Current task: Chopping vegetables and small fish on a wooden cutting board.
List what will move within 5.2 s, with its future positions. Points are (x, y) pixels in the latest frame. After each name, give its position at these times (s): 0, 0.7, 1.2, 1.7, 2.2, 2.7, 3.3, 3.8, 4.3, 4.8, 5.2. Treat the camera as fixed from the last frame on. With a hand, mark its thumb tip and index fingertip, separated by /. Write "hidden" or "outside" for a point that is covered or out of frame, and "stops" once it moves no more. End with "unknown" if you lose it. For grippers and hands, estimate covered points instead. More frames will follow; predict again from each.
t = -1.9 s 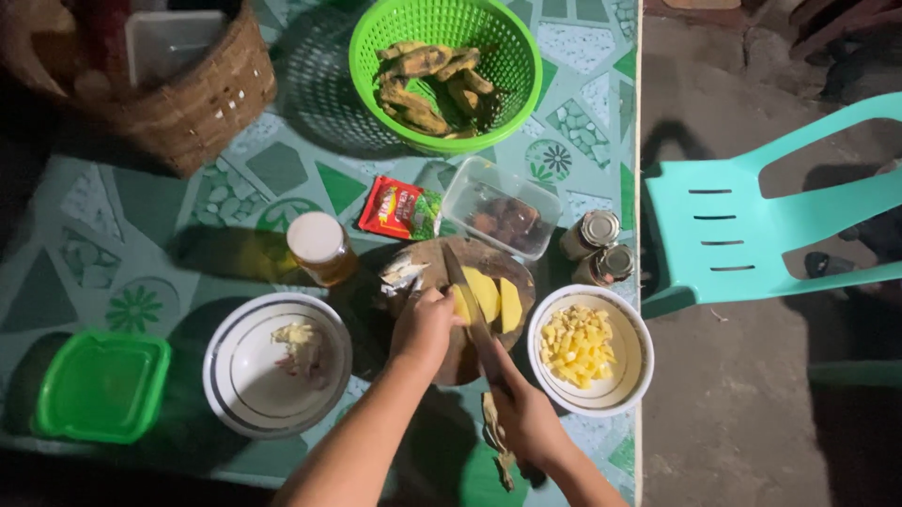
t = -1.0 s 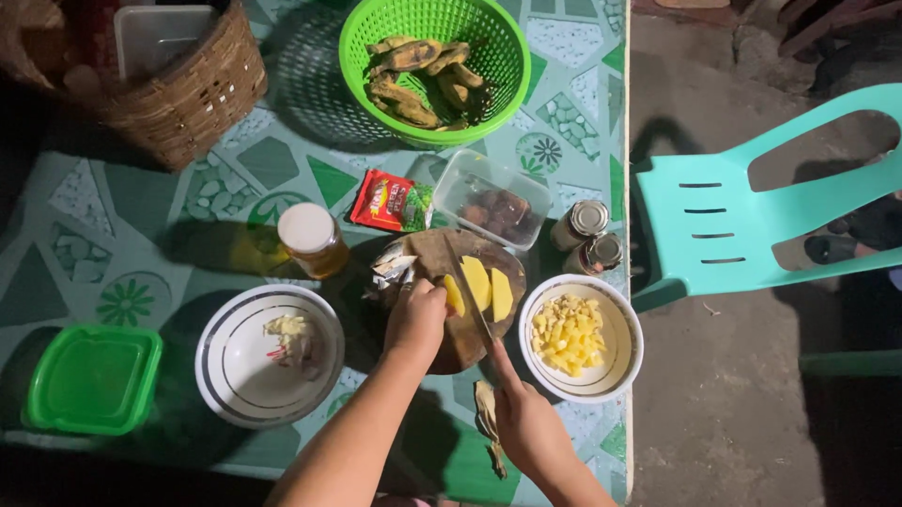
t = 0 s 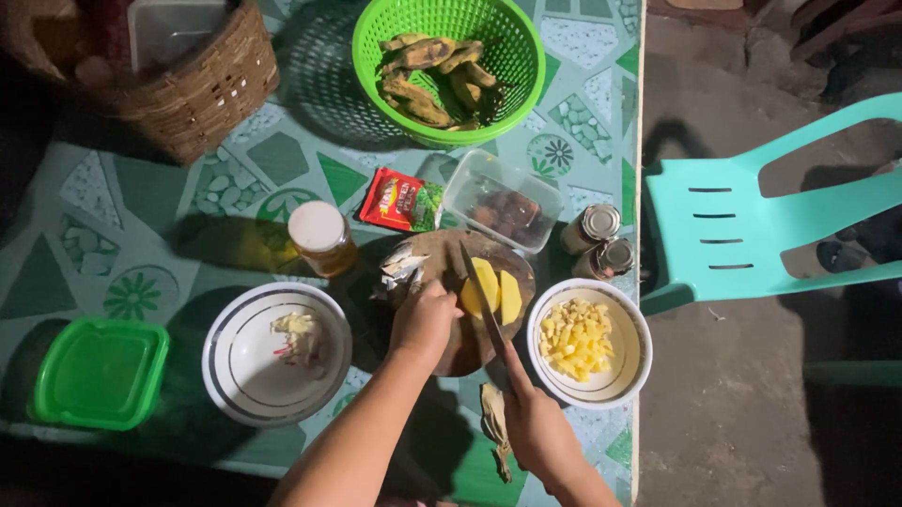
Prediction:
kitchen knife with black handle: (498, 342) (491, 357) (491, 353) (483, 356) (489, 358) (505, 344) (539, 348) (534, 350) (507, 356) (500, 356) (492, 351)
peeled potato piece: (464, 299) (460, 300) (453, 304) (451, 311) (445, 313) (452, 304) (461, 293) (445, 298) (450, 284) stops
left hand: (453, 303)/(450, 305) (452, 289)/(458, 280) (446, 300)/(448, 307) (444, 300)/(443, 307) (439, 303)/(436, 305) (481, 286)/(444, 266) (448, 295)/(449, 299) (452, 297)/(435, 291) (445, 283)/(439, 286) (444, 281)/(437, 284) (445, 288)/(445, 291)
right hand: (509, 394)/(510, 344) (497, 393)/(496, 350) (496, 405)/(503, 350) (492, 419)/(497, 360) (495, 396)/(495, 349) (534, 418)/(506, 356) (562, 412)/(544, 362) (548, 418)/(543, 366) (519, 401)/(512, 354) (516, 406)/(511, 357) (505, 412)/(504, 357)

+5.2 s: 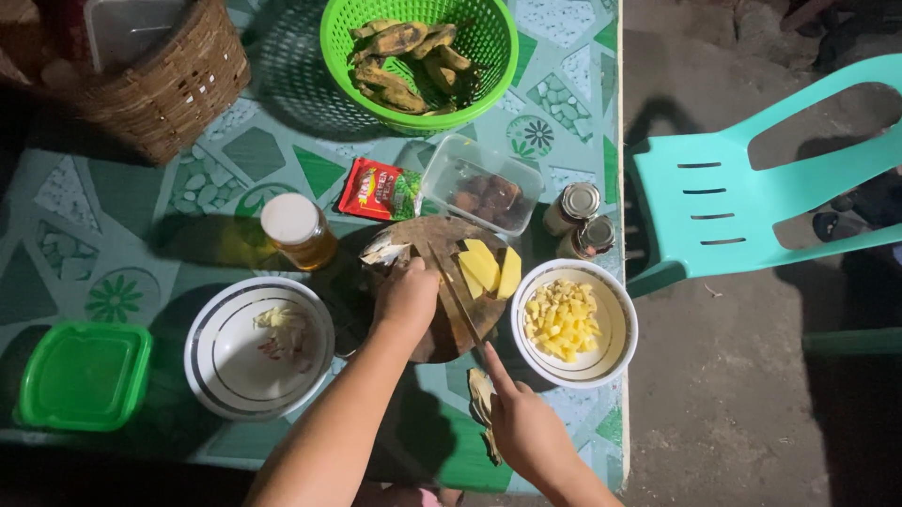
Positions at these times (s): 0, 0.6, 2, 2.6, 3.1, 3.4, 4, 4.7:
kitchen knife with black handle: (478, 341) (469, 338) (469, 347) (486, 349) (553, 331) (549, 332) stops
peeled potato piece: (441, 277) (441, 278) (435, 288) (450, 297) hidden hidden hidden hidden
left hand: (430, 280)/(431, 283) (426, 283)/(425, 288) (409, 282)/(411, 276) (431, 288)/(434, 284) (458, 268)/(452, 260) (479, 299)/(455, 277) (475, 296)/(452, 273) (498, 333)/(470, 300)
right hand: (492, 401)/(490, 347) (485, 399)/(482, 341) (485, 404)/(480, 350) (516, 411)/(493, 359) (587, 409)/(573, 356) (546, 375)/(549, 323) (540, 375)/(542, 322) (544, 381)/(546, 328)

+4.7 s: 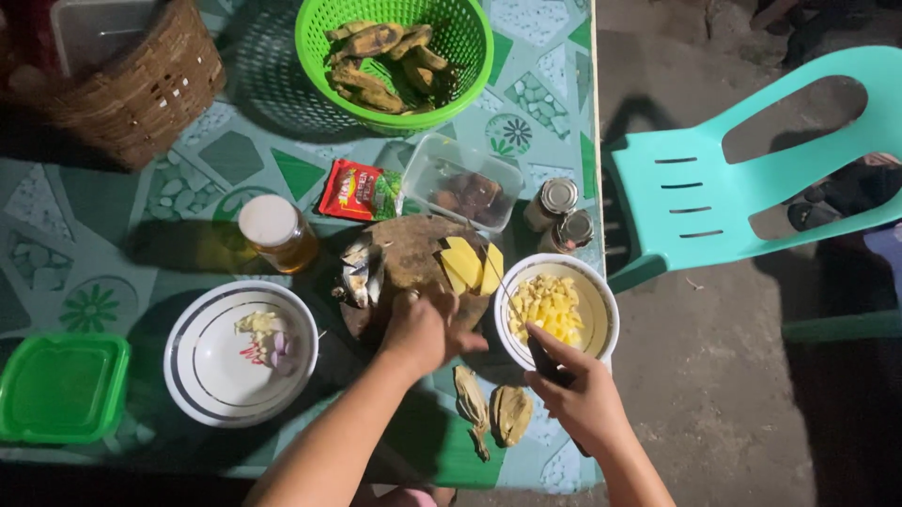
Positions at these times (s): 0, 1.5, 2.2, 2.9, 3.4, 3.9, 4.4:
kitchen knife with black handle: (531, 335) (612, 345) (591, 344) (546, 341) (507, 350) (500, 354) (508, 366)
peeled potato slices: (462, 262) (462, 262) (498, 272) (453, 282) (445, 290) (448, 285) (442, 293)
left hand: (483, 333)/(455, 301) (417, 366)/(417, 327) (494, 292)/(490, 261) (429, 286)/(435, 273) (447, 301)/(448, 272) (439, 294)/(435, 282) (428, 302)/(444, 278)
right hand: (529, 378)/(529, 326) (601, 378)/(610, 332) (582, 384)/(591, 331) (545, 390)/(545, 338) (514, 397)/(513, 350) (507, 406)/(507, 352) (526, 415)/(517, 368)

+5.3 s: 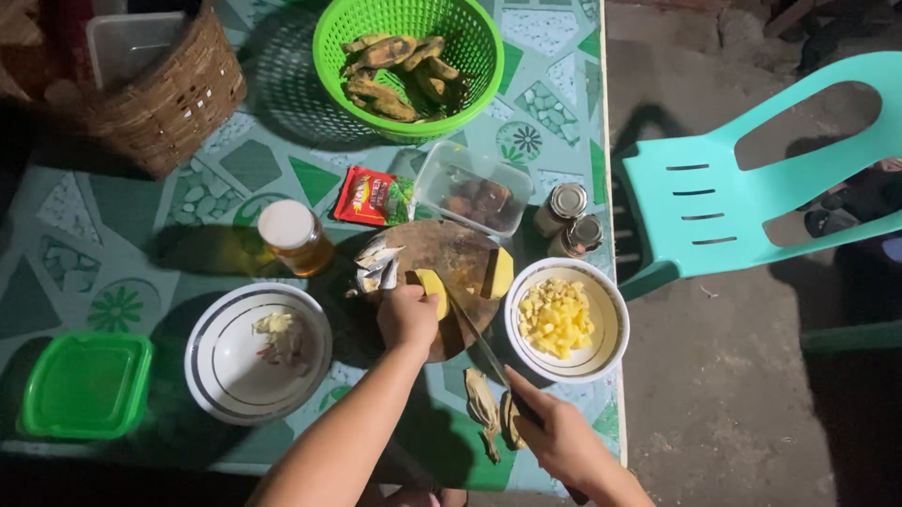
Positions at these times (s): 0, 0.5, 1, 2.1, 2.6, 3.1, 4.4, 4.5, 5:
kitchen knife with black handle: (502, 376) (480, 346) (476, 347) (487, 352) (513, 340) (582, 386) (501, 343) (492, 342) (483, 343)
peeled potato slices: (431, 292) (433, 290) (434, 289) (428, 278) (441, 270) (447, 281) (441, 284) stops
left hand: (435, 294)/(425, 295) (433, 288)/(423, 290) (425, 291)/(422, 286) (446, 283)/(428, 289) (454, 284)/(430, 271) (470, 315)/(460, 256) (435, 300)/(434, 288) (433, 304)/(431, 308) (439, 306)/(437, 299)
right hand: (518, 423)/(506, 369) (498, 402)/(494, 349) (495, 407)/(486, 343) (502, 408)/(498, 358) (522, 388)/(522, 338) (582, 438)/(593, 397) (518, 390)/(507, 334) (514, 396)/(498, 342) (509, 399)/(502, 353)

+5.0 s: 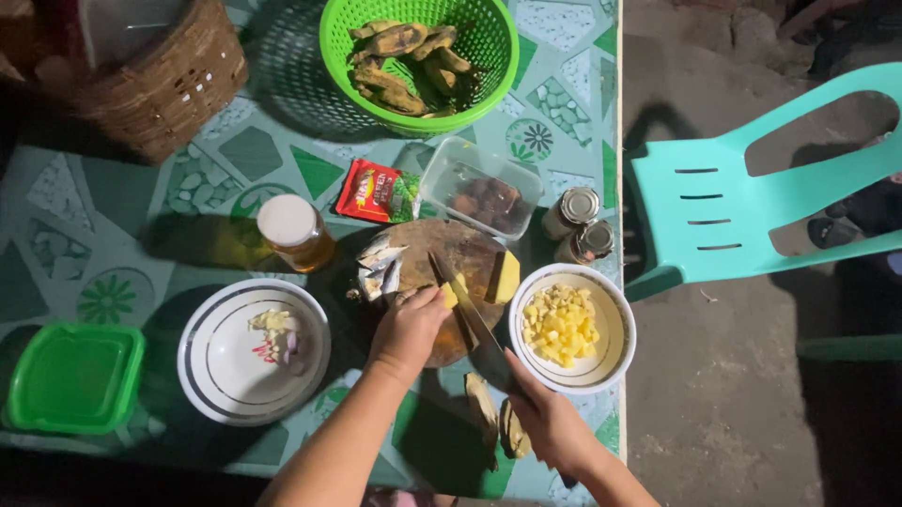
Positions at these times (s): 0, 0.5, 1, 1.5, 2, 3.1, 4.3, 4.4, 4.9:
kitchen knife with black handle: (492, 355) (489, 349) (494, 354) (489, 353) (485, 353) (478, 359) (475, 356) (475, 356) (480, 370)
peeled potato slices: (450, 293) (451, 291) (450, 298) (446, 296) (442, 300) (436, 302) (428, 306) stops
left hand: (447, 314)/(445, 308) (440, 313)/(437, 315) (435, 314)/(443, 307) (440, 308)/(438, 306) (427, 315)/(433, 313) (428, 313)/(430, 306) (417, 317)/(423, 314) stops
right hand: (518, 414)/(511, 365) (520, 413)/(504, 350) (521, 416)/(514, 364) (513, 410)/(504, 362) (513, 416)/(497, 355) (501, 411)/(493, 357) (505, 418)/(492, 353) (506, 422)/(490, 355) (492, 412)/(492, 363)

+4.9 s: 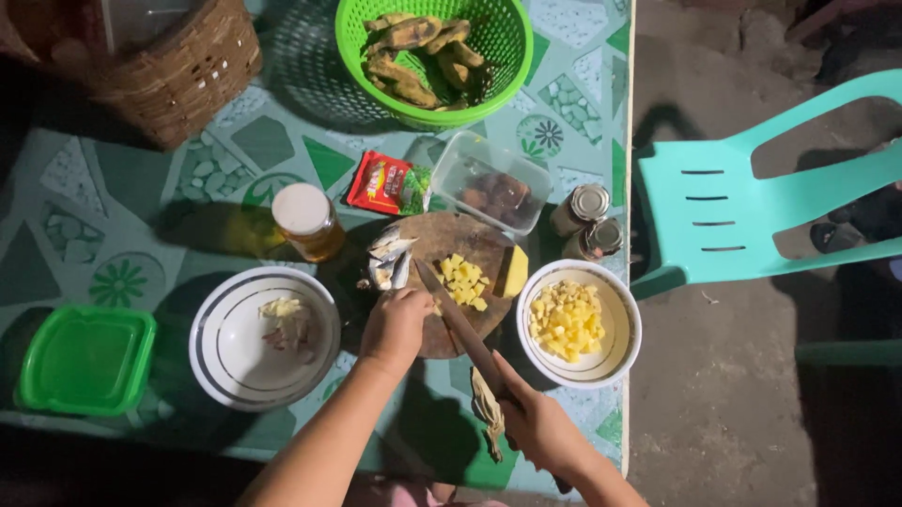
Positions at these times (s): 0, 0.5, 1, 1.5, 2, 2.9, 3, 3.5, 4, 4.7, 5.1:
kitchen knife with black handle: (486, 363) (512, 329) (518, 332) (482, 342) (542, 355) (615, 409) (632, 406) (692, 447) (538, 358) (504, 352) (482, 358)
bunch of diced potato: (462, 280) (463, 280) (470, 279) (461, 280) (530, 293) (566, 321) stops
small bunch of diced potato: hidden hidden hidden hidden (440, 291) (440, 291) (440, 291) (440, 291) (462, 296) stops
left hand: (428, 307)/(430, 303) (445, 299)/(439, 275) (480, 312)/(455, 250) (471, 302)/(455, 266) (536, 313)/(523, 274) (555, 346)/(566, 302) (549, 350)/(549, 298) (561, 337)/(580, 302) (455, 256)/(458, 257) (448, 327)/(432, 275) (454, 316)/(450, 293)
right hand: (498, 404)/(498, 357) (525, 381)/(523, 329) (523, 372)/(529, 324) (488, 381)/(491, 331) (538, 403)/(548, 356) (619, 465)/(623, 419) (635, 469)/(643, 413) (726, 506)/(696, 461) (548, 401)/(548, 355) (516, 396)/(516, 354) (500, 400)/(498, 352)

